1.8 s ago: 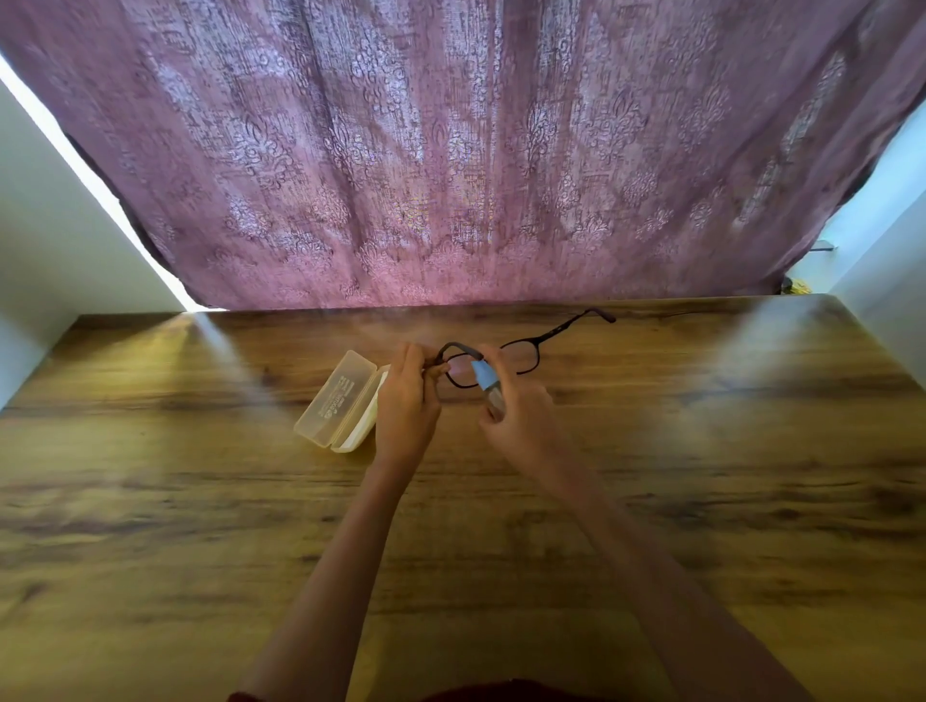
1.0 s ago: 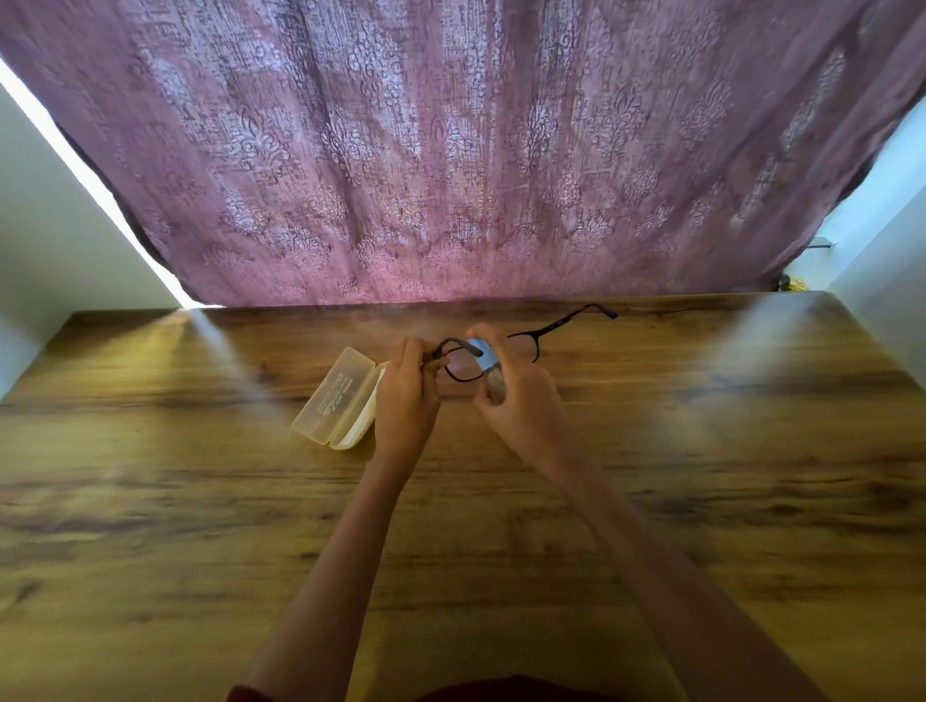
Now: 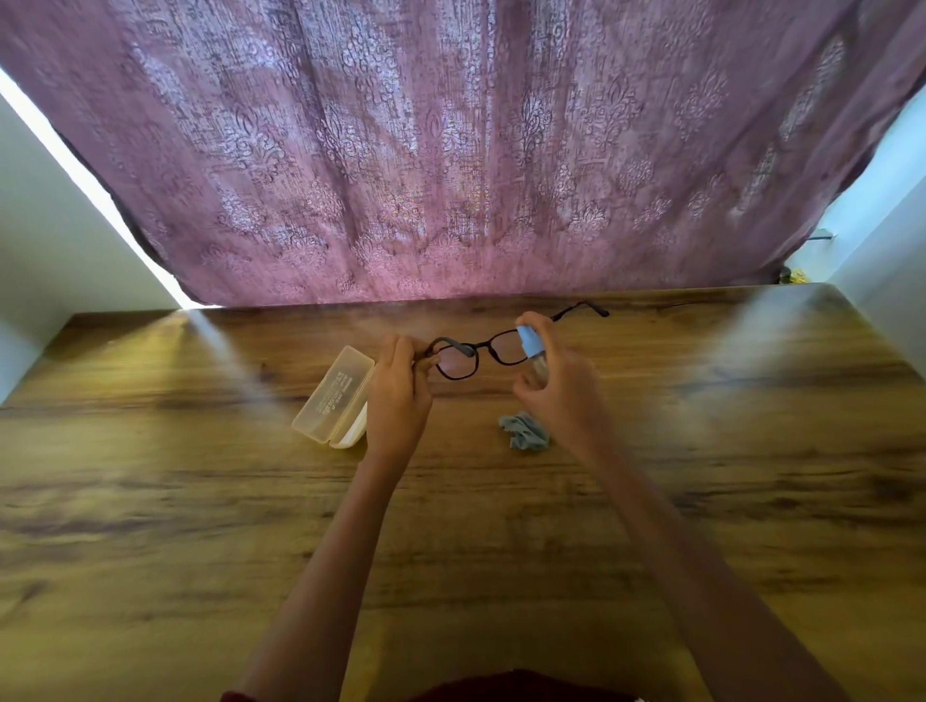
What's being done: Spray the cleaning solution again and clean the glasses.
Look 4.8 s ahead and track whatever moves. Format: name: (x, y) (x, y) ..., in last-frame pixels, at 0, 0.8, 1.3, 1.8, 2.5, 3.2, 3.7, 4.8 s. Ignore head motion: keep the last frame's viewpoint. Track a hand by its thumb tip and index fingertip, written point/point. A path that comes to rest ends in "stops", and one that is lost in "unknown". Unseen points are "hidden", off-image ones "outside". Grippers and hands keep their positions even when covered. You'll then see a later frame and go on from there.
black-framed glasses: (483, 347) (478, 348) (480, 348) (475, 349) (482, 350) (500, 343) (505, 332) (511, 331)
small clear spray bottle with blue top: (535, 356) (574, 371) (598, 385) (600, 393) stops
grey cleaning cloth: (524, 431) (524, 431) (524, 431) (524, 431) (486, 412) (486, 385) (493, 370) (489, 360)
left hand: (422, 357)/(426, 356) (418, 359)/(421, 356) (419, 360)/(424, 356) (412, 363)/(417, 359) (419, 366)/(422, 366) (440, 378)/(448, 352) (454, 363)/(455, 345) (449, 356)/(454, 334)
right hand: (520, 374)/(520, 319) (560, 369)/(584, 323) (584, 388)/(595, 378) (581, 434)/(588, 423) (505, 396)/(508, 395) (497, 362)/(502, 360) (485, 353)/(499, 346) (481, 355)/(479, 332)

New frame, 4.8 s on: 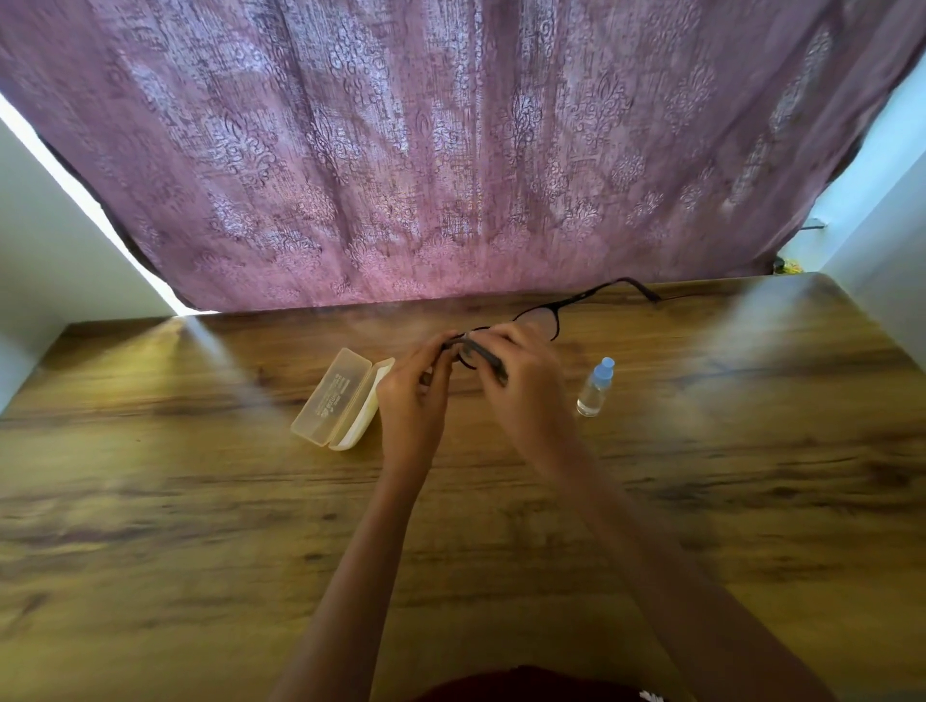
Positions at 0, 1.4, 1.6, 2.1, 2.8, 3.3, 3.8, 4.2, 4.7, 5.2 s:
black-framed glasses: (506, 329) (504, 337) (503, 336) (505, 338) (498, 336) (491, 342) (489, 347) (492, 348) (482, 348) (482, 356)
grey cleaning cloth: (485, 358) (483, 370) (484, 365) (484, 368) (486, 379) hidden hidden hidden (534, 354) (522, 365)
left hand: (446, 355)/(450, 333) (441, 354)/(445, 333) (442, 358)/(446, 335) (442, 358)/(445, 337) (435, 355)/(440, 336) (439, 356)/(441, 331) (436, 360)/(439, 338) (438, 361)/(439, 340) (426, 364)/(423, 343) (428, 374)/(432, 352)
right hand: (477, 353)/(475, 330) (477, 372)/(474, 356) (476, 357)/(476, 343) (470, 359)/(472, 347) (471, 372)/(469, 357) (484, 361)/(483, 354) (475, 365)/(474, 358) (465, 364)/(462, 359) (527, 343)/(524, 330) (522, 347)/(525, 338)

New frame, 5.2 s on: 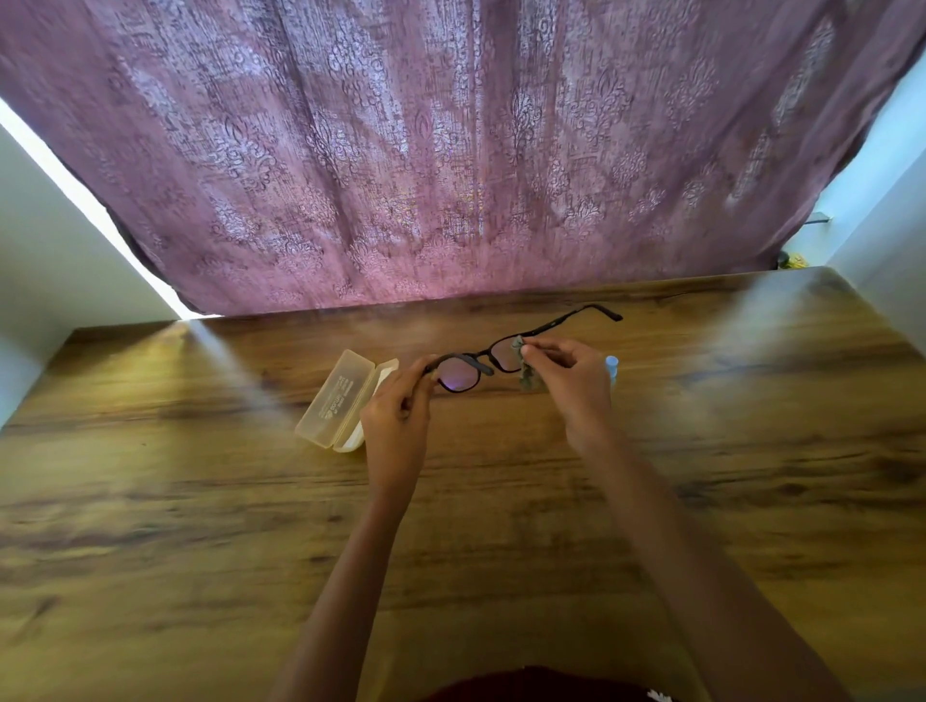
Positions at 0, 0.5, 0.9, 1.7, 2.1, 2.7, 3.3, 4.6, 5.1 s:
black-framed glasses: (485, 356) (481, 367) (477, 370) (473, 373) (472, 374) (464, 369) (463, 372) (463, 368) (461, 363)
grey cleaning cloth: (525, 365) (523, 370) (512, 366) (505, 359) (502, 355) (478, 368) (480, 375) (485, 371) (497, 351)
left hand: (430, 375)/(434, 353) (420, 361)/(440, 360) (477, 365)/(483, 375) (471, 364)/(477, 375) (470, 367)/(480, 379) (461, 363)/(455, 380) (460, 366)/(444, 383) (461, 361)/(467, 370) (457, 355)/(463, 360)
right hand: (525, 346)/(528, 337) (520, 357)/(522, 350) (514, 351)/(514, 343) (510, 364)/(508, 357) (506, 368)/(502, 352) (494, 374)/(484, 359) (498, 380)/(481, 362) (501, 384)/(485, 362) (507, 364)/(499, 340)

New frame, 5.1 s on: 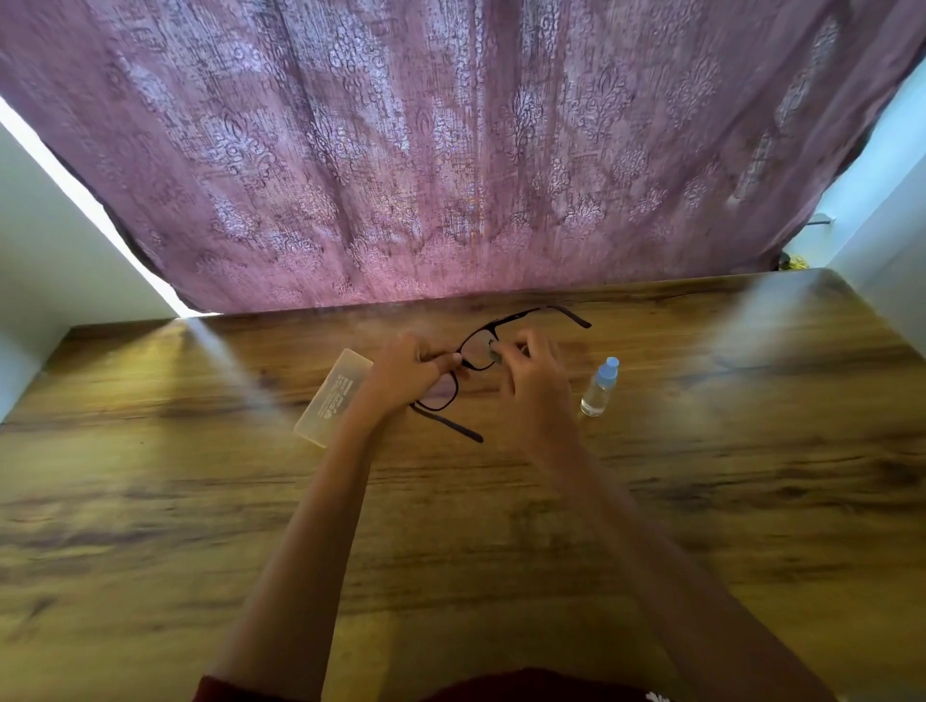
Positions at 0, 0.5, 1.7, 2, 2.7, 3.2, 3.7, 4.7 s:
grey cleaning cloth: (498, 352) (502, 345) (475, 376) (455, 395) (492, 372) (509, 369) (510, 367) (551, 330)
left hand: (457, 355)/(463, 361) (458, 361)/(468, 368) (451, 359)/(458, 373) (440, 359)/(442, 374) (453, 356)/(456, 385) (462, 355)/(465, 353) (470, 355)/(476, 350) (451, 352)/(451, 346)
right hand: (507, 365)/(499, 340) (503, 365)/(492, 335) (485, 380)/(476, 356) (466, 392)/(453, 375) (488, 353)/(484, 353) (505, 347)/(500, 339) (490, 356)/(487, 329) (548, 329)/(548, 316)

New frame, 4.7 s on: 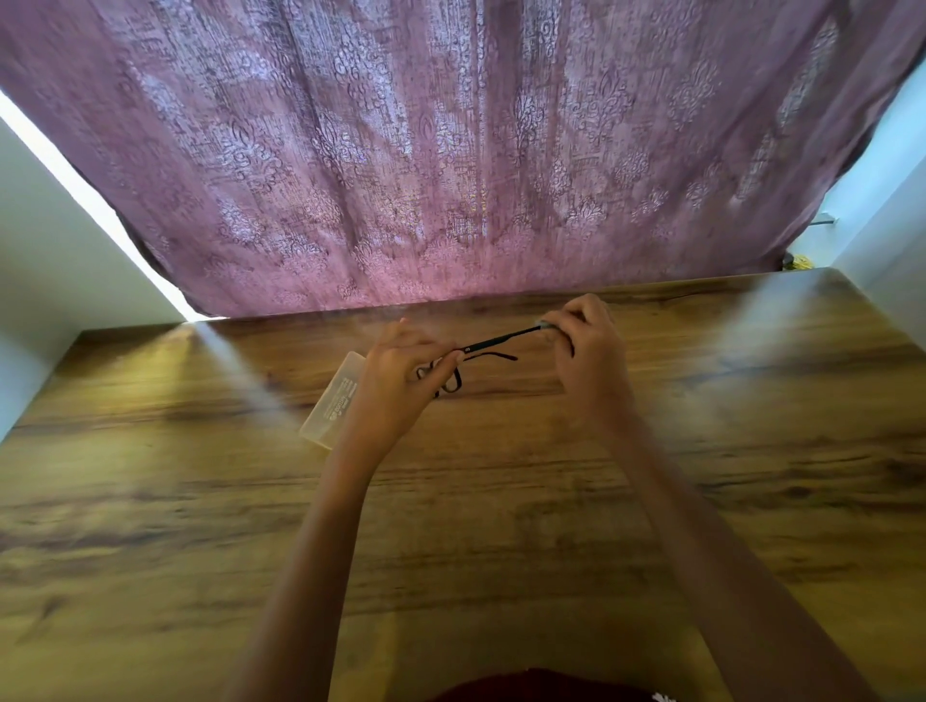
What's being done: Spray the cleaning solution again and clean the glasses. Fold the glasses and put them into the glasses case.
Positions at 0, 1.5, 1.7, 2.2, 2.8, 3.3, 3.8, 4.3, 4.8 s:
black-framed glasses: (454, 365) (471, 341) (485, 337) (472, 330) (465, 331) (466, 327) (443, 306) (449, 287) (466, 298)
grey cleaning cloth: (554, 331) (520, 355) (530, 354) (525, 367) (494, 373) (498, 388) (482, 417) (493, 430) (525, 391)
left hand: (454, 353)/(455, 348) (434, 366)/(428, 400) (443, 389)/(458, 380) (466, 343)/(470, 343) (486, 324)/(489, 333) (473, 307)/(473, 318) (446, 276)/(442, 290) (445, 265)/(450, 275) (440, 312)/(443, 314)
right hand: (551, 330)/(551, 317) (509, 320)/(498, 325) (519, 322)/(501, 326) (523, 337)/(507, 342) (483, 348)/(477, 340) (475, 362)/(475, 362) (467, 404)/(467, 392) (479, 419)/(479, 408) (522, 388)/(526, 373)

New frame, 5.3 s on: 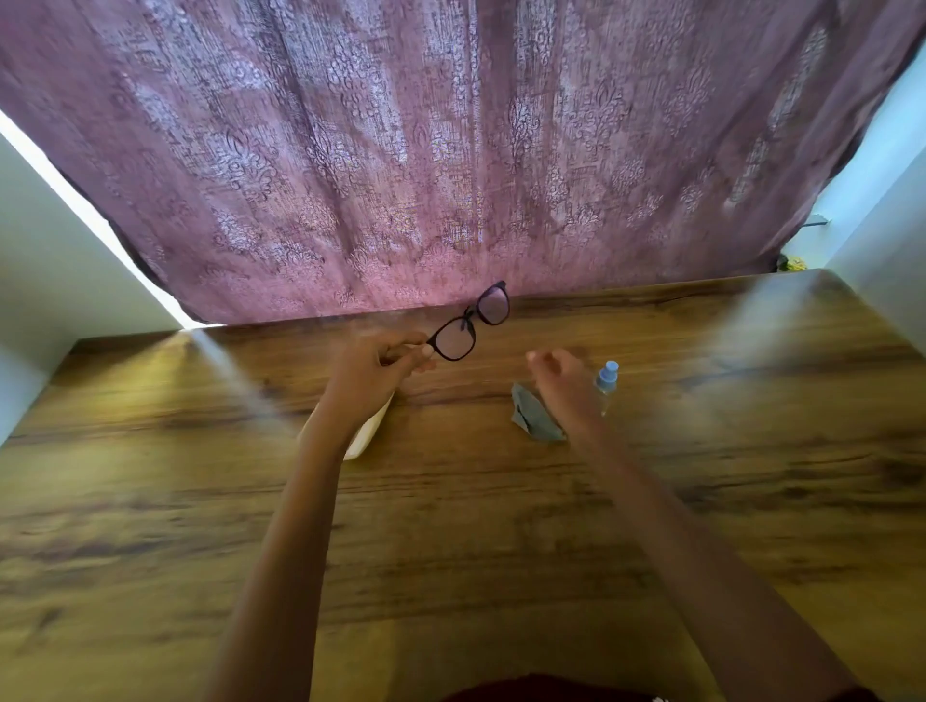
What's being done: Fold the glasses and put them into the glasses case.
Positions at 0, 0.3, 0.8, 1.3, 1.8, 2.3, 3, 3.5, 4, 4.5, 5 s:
black-framed glasses: (472, 317) (486, 361) (483, 376) (480, 382) (475, 387) (476, 391) (475, 398) (468, 395) (469, 378) (468, 377) (460, 412)
translucent white glasses case: (363, 421) (363, 421) (363, 421) (363, 421) (363, 421) (363, 421) (363, 421) (363, 421) (363, 421) (368, 407) (445, 415)
left hand: (429, 348)/(431, 339) (437, 366)/(438, 349) (433, 366)/(427, 349) (431, 370)/(418, 378) (427, 371)/(424, 371) (426, 378)/(425, 381) (433, 399)/(425, 404) (417, 393)/(416, 398) (326, 416)/(280, 408) (334, 413)/(332, 415) (397, 390)/(398, 387)
right hand: (533, 354)/(529, 366) (547, 324)/(530, 332) (531, 353)/(534, 343) (530, 364)/(531, 355) (517, 371)/(516, 368) (518, 376)/(515, 371) (521, 375)/(517, 365) (510, 377)/(502, 369) (514, 370)/(506, 359) (514, 365)/(509, 358) (501, 386)/(497, 380)

